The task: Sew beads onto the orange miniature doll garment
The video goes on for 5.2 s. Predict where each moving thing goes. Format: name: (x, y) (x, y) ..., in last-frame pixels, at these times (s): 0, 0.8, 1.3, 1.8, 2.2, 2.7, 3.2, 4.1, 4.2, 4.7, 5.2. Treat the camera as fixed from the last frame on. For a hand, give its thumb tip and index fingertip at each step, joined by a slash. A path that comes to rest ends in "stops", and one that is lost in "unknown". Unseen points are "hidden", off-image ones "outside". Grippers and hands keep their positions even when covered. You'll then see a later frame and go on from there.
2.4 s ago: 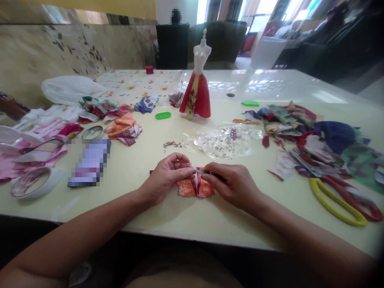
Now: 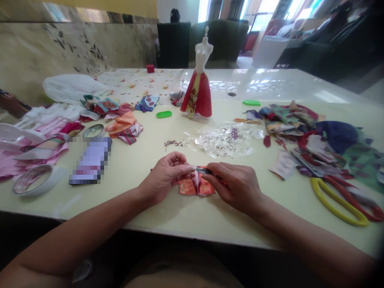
small black thread snips: (206, 170) (204, 171) (203, 172) (204, 172) (204, 172) (208, 173) (205, 172) (205, 171) (205, 172) (206, 174) (216, 165)
left hand: (194, 167)/(185, 164) (195, 168)/(186, 166) (195, 168)/(186, 166) (195, 167)/(187, 166) (194, 168)/(187, 166) (195, 168)/(187, 165) (196, 170)/(187, 166) (195, 169)/(189, 164) (193, 168)/(190, 163) (198, 172)/(195, 164) (206, 186)/(200, 178)
right hand: (206, 176)/(208, 174) (204, 178)/(206, 174) (204, 177)/(208, 175) (204, 178)/(208, 175) (204, 178)/(207, 175) (204, 177)/(204, 179) (204, 175)/(206, 186) (206, 178)/(208, 174) (206, 178)/(209, 174) (207, 180)/(209, 174) (213, 171)/(214, 169)

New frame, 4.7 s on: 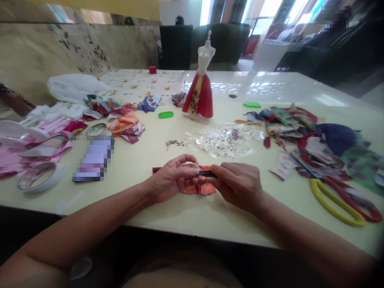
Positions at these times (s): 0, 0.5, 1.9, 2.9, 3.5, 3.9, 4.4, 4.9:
small black thread snips: (207, 173) (217, 164) (207, 167) (206, 167) (206, 168) (205, 167) (207, 168) (211, 171)
orange miniature doll garment: (199, 186) (199, 186) (201, 178) (203, 179) stops
left hand: (200, 170)/(196, 163) (207, 184)/(201, 176) (189, 172)/(194, 167) (191, 176)/(202, 174) (195, 176)/(206, 173) (193, 174)/(204, 170) (197, 176)/(207, 174) (192, 169)/(199, 167)
right hand: (208, 178)/(210, 172) (214, 169)/(215, 168) (210, 169)/(219, 172) (211, 169)/(218, 174) (211, 169)/(217, 174) (211, 169)/(216, 173) (212, 169)/(217, 172) (213, 172)/(220, 176)

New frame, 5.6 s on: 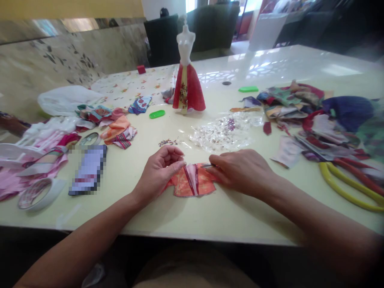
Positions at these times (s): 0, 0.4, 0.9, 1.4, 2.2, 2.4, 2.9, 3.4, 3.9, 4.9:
small black thread snips: (209, 166) (208, 166) (214, 159) (217, 161) (203, 167) (199, 170) (200, 169) (206, 167) (205, 163) (196, 170)
orange miniature doll garment: (193, 179) (195, 181) (200, 175) (194, 182) stops
left hand: (185, 162)/(182, 156) (193, 177)/(201, 169) (198, 188)/(216, 186) (190, 168)/(191, 157) (187, 168)/(177, 164) (188, 168)/(176, 165) (188, 167)/(180, 166) (188, 166)/(182, 159) stops
right hand: (208, 168)/(221, 169) (209, 167)/(220, 169) (214, 161)/(224, 161) (216, 164)/(228, 165) (202, 173)/(210, 171) (200, 176)/(208, 172) (202, 173)/(212, 173) (201, 171)/(206, 172) (203, 169)/(208, 165) (198, 175)/(210, 175)

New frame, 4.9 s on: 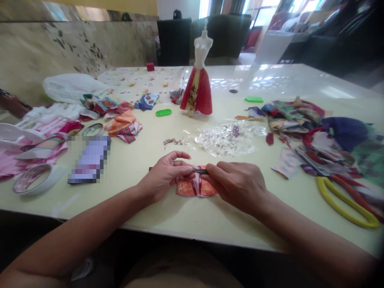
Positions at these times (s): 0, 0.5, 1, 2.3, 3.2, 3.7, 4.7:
left hand: (195, 167)/(190, 158) (193, 165)/(190, 157) (194, 165)/(190, 157) (195, 168)/(189, 161) (186, 169)/(193, 165) (185, 173)/(195, 173) (196, 183)/(211, 187)
right hand: (204, 176)/(215, 177) (204, 176)/(215, 175) (205, 177)/(213, 176) (206, 177)/(210, 173) (211, 171)/(223, 173) (212, 170)/(221, 174) (216, 170)/(220, 174)

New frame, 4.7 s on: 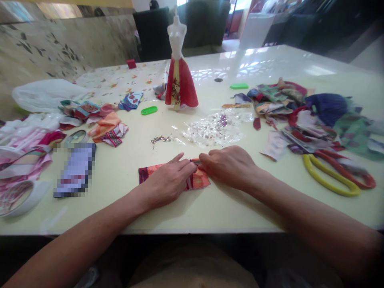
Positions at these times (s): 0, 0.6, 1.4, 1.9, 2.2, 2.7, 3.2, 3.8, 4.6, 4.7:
small black thread snips: (197, 162) (204, 166) (210, 152) (203, 157) (203, 158) (203, 159) (201, 160) (198, 163) (191, 167) (191, 167)
left hand: (186, 178)/(201, 180) (178, 164)/(187, 163) (183, 163)/(184, 156) (182, 160)/(178, 152) (181, 159)/(177, 155) (181, 158)/(177, 155) (183, 161)/(175, 158) (182, 162)/(173, 160) (185, 166)/(173, 164) (185, 166)/(173, 164)
right hand: (206, 162)/(211, 166) (206, 167)/(215, 168) (208, 156)/(216, 154) (199, 163)/(206, 160) (199, 165)/(205, 160) (198, 166)/(204, 161) (198, 167)/(203, 162) (196, 169)/(202, 164) (195, 170)/(206, 170) (196, 169)/(206, 170)

